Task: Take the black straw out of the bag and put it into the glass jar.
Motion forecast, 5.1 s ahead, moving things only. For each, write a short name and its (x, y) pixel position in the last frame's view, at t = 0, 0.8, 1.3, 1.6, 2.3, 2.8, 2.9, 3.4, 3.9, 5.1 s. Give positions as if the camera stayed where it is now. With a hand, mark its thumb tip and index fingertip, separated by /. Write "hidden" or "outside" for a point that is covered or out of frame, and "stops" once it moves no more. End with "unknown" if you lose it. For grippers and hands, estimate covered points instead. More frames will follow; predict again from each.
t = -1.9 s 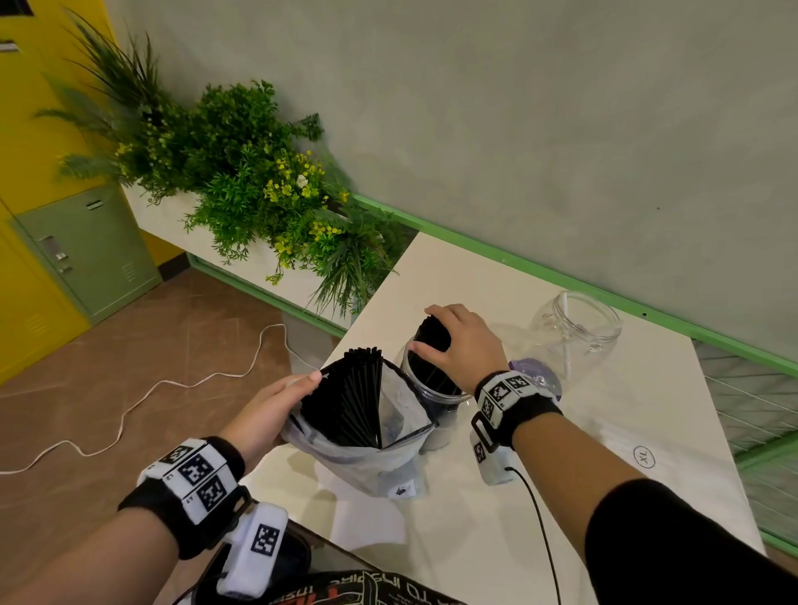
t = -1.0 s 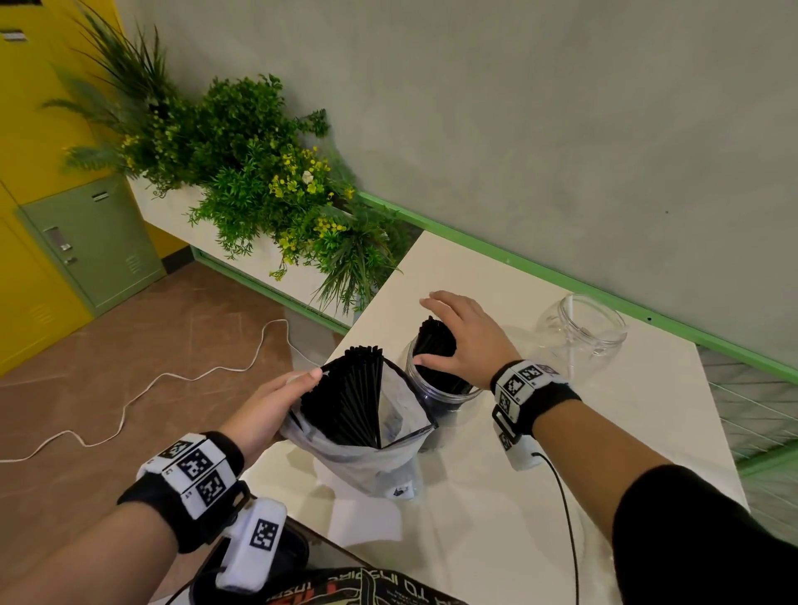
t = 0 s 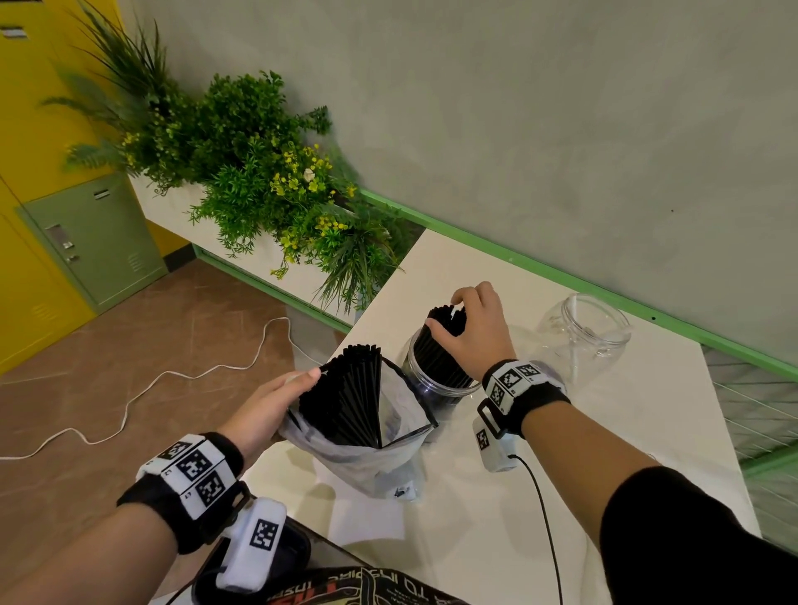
translucent plastic bag: (367, 445) (366, 447) (366, 448) (368, 449) (369, 451) (356, 459) (356, 464) (368, 457) (381, 457) (384, 450)
bundle of black straws: hidden hidden hidden hidden hidden hidden hidden (403, 407) (433, 378) (514, 307)
left hand: (323, 368)/(335, 380) (326, 381)/(338, 378) (331, 373)/(340, 383) (329, 371)/(340, 379) (332, 372)/(338, 375) (326, 377)/(339, 383) (325, 379)/(338, 384) (327, 376)/(341, 385) (337, 376)/(349, 385) (337, 376)/(348, 391)
right hand: (432, 321)/(453, 304) (431, 313)/(438, 308) (474, 331)/(482, 295) (435, 350)/(449, 291) (428, 324)/(446, 290) (328, 432)/(372, 349) (327, 437)/(359, 372) (375, 383)/(392, 372) (448, 322)/(466, 301) (548, 249)/(577, 230)

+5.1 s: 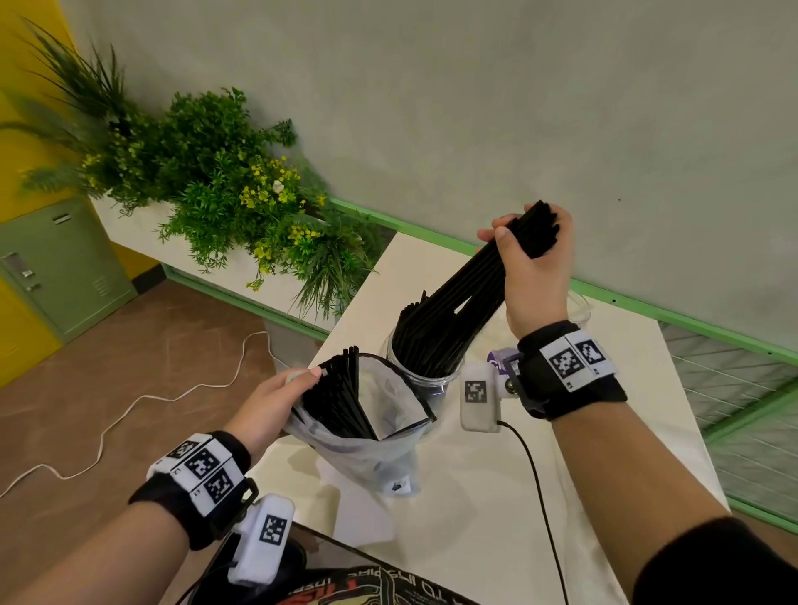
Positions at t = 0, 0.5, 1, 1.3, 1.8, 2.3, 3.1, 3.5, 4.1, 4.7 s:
translucent plastic bag: (369, 437) (366, 437) (364, 437) (364, 437) (365, 437) (364, 435) (353, 436) stops
bundle of black straws: (476, 289) (451, 317) (426, 347) (420, 346) hidden hidden hidden hidden hidden hidden
left hand: (319, 370)/(331, 384) (317, 369)/(328, 380) (312, 367)/(323, 376) (314, 367)/(325, 376) (314, 368)/(327, 378) (315, 367)/(328, 376) (303, 368)/(314, 376) stops
right hand: (502, 235)/(524, 215) (465, 273)/(484, 251) (429, 299)/(422, 312) (441, 310)/(432, 296) (414, 327)/(407, 311) (435, 355)/(426, 332) (396, 317)/(406, 305) (398, 307)/(424, 302) (426, 362)/(434, 293) (396, 313)/(408, 295)

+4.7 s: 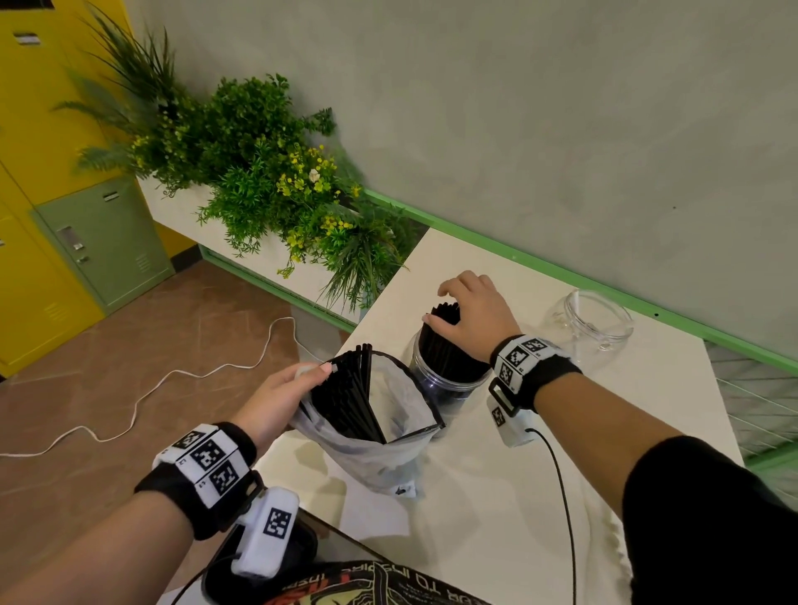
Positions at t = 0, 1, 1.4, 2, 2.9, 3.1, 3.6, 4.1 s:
translucent plastic bag: (374, 438) (377, 437) (374, 439) (374, 441) (381, 439) (389, 435) (389, 430) (387, 428)
bundle of black straws: hidden hidden hidden hidden (406, 394) (423, 373) (467, 318) (508, 299)
left hand: (335, 365)/(341, 378) (336, 366)/(345, 378) (335, 368)/(338, 381) (333, 366)/(342, 378) (343, 363)/(354, 372) (347, 360)/(359, 371) stops
right hand: (427, 315)/(441, 296) (455, 366)/(464, 301) (431, 320)/(441, 303) (376, 381)/(390, 341) (382, 364)/(399, 370) (423, 320)/(429, 320) (489, 258)/(495, 248) (536, 235)/(544, 226)

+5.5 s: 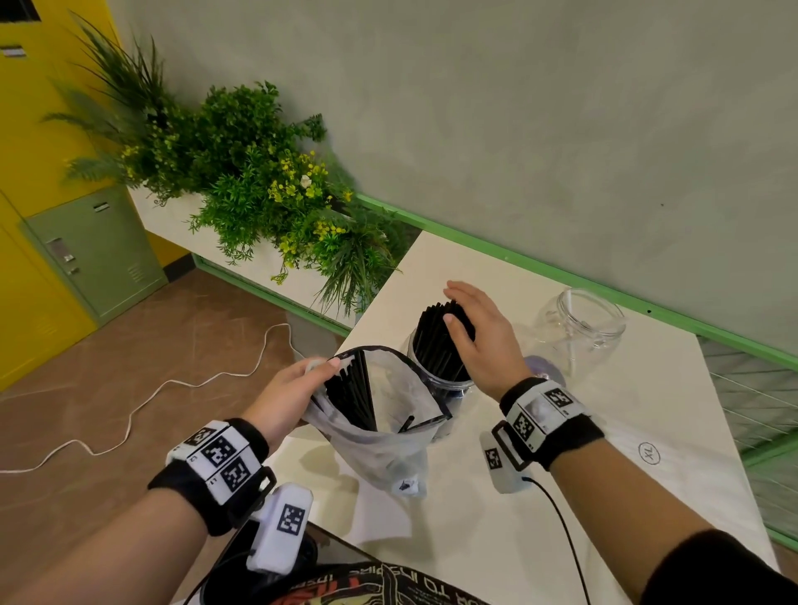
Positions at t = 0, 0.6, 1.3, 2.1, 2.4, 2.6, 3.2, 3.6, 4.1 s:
right hand: (451, 312)/(447, 288) (427, 356)/(424, 315) (452, 362)/(477, 285) (478, 309)/(484, 294) (436, 350)/(437, 298) (421, 343)/(423, 306) (409, 337)/(412, 304) (427, 313)/(428, 298) (422, 343)/(418, 309)

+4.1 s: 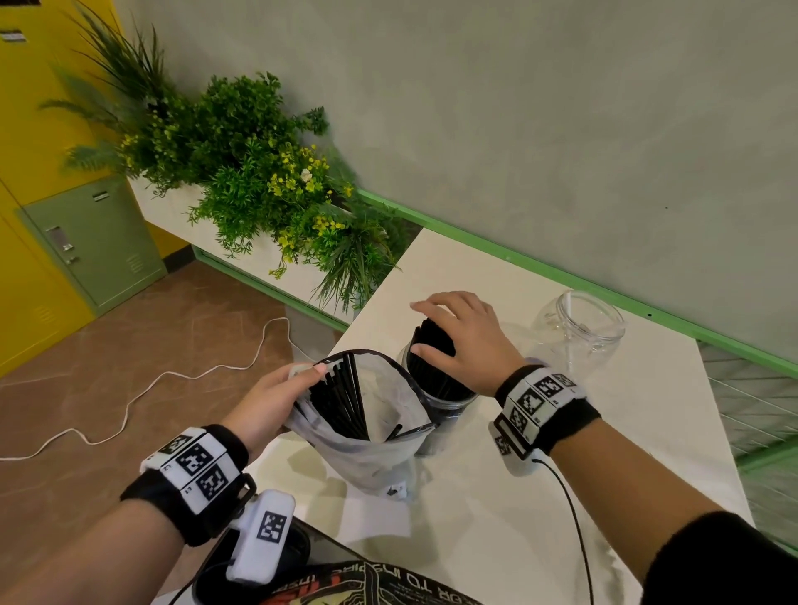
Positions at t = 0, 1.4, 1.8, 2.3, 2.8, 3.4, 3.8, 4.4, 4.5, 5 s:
translucent plastic bag: (364, 430) (337, 431) (339, 428) (345, 425) (351, 421) (352, 415) (361, 428) (397, 457) (405, 455) (412, 476)
bundle of black straws: (339, 398) (364, 417) (370, 419) (371, 422) (385, 414) (392, 422) (380, 429) (431, 427) (439, 425) (480, 371)
left hand: (323, 367)/(333, 376) (321, 407)/(348, 393) (322, 428)/(357, 387) (326, 431)/(360, 367) (319, 422)/(351, 364) (313, 417)/(345, 360) (358, 425)/(362, 366) (375, 491)/(367, 434) (383, 482)/(375, 429) (413, 459)/(395, 383)
right hand: (417, 344)/(414, 309) (329, 463)/(378, 371) (337, 455)/(368, 373) (345, 456)/(377, 370) (366, 431)/(376, 393) (394, 399)/(412, 365) (378, 407)/(374, 406) (445, 393)/(442, 390) (454, 394)/(450, 390) (500, 304)/(507, 298)

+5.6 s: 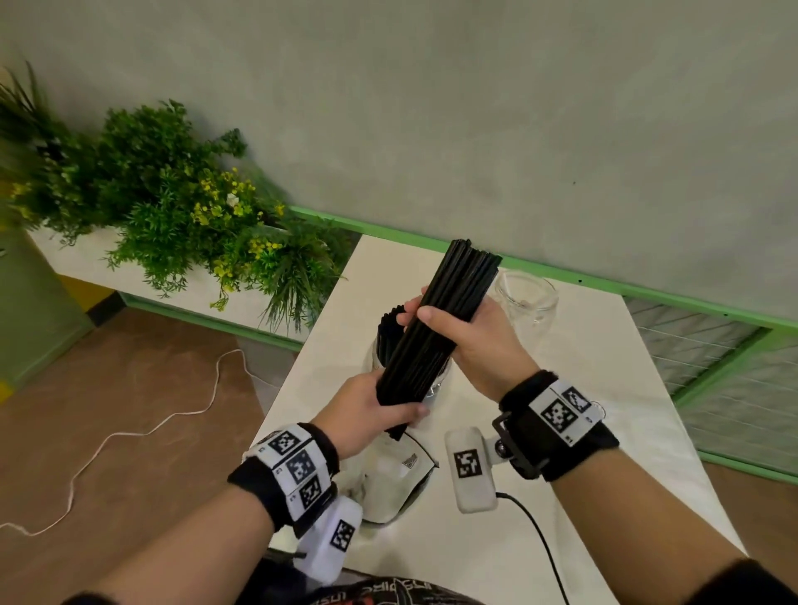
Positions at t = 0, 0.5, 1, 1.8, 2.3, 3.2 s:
bundle of black straws: (436, 327) (451, 298) (429, 325) (406, 345) hidden hidden
left hand: (428, 408)/(416, 394) (401, 413)/(398, 361) (394, 432)/(396, 363) (394, 406)/(377, 348) (407, 362)/(417, 328) (374, 370)/(351, 327)
right hand: (418, 312)/(420, 296) (445, 275)/(440, 268) (413, 318)/(413, 311) (410, 333)/(396, 301) (431, 362)/(419, 333) (387, 358)/(389, 305)

